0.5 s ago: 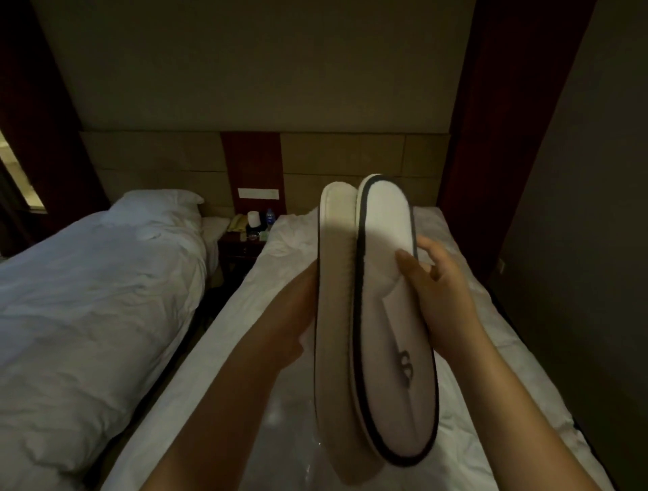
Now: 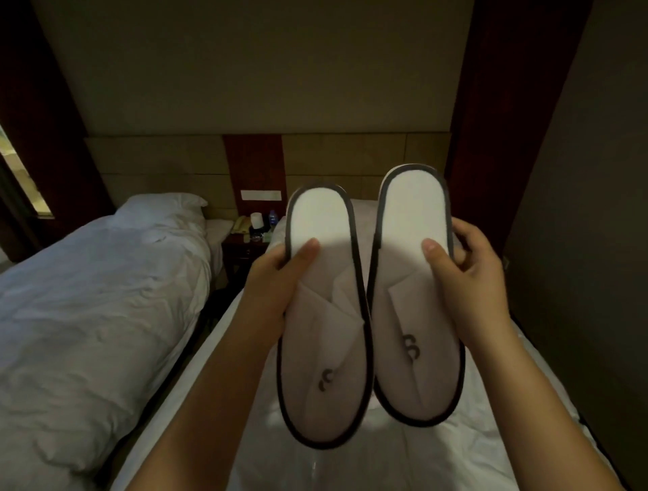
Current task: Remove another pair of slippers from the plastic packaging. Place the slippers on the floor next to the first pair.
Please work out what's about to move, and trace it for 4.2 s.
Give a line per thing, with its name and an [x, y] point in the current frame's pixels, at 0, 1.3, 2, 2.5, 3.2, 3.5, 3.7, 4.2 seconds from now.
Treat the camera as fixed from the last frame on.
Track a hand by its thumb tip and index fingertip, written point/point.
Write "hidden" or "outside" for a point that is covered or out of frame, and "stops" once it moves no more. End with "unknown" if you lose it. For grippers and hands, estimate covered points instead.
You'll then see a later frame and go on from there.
white slipper with dark trim: [324, 316] [310, 362] [369, 372] [385, 368] [103, 461] outside [4, 463] [38, 406]
white slipper with dark trim: [416, 296] [400, 339] [361, 353] [304, 402] outside outside outside outside
left hand: [315, 242]/[318, 242] [293, 303]/[311, 288] [337, 299]/[343, 296] [297, 342]/[297, 339] outside outside outside outside
right hand: [429, 239]/[442, 213] [402, 278]/[409, 262] [391, 314]/[373, 321] [402, 309]/[389, 314] [140, 387]/[132, 421] [33, 407]/[1, 441] [44, 397]/[27, 407] [70, 369]/[64, 363]

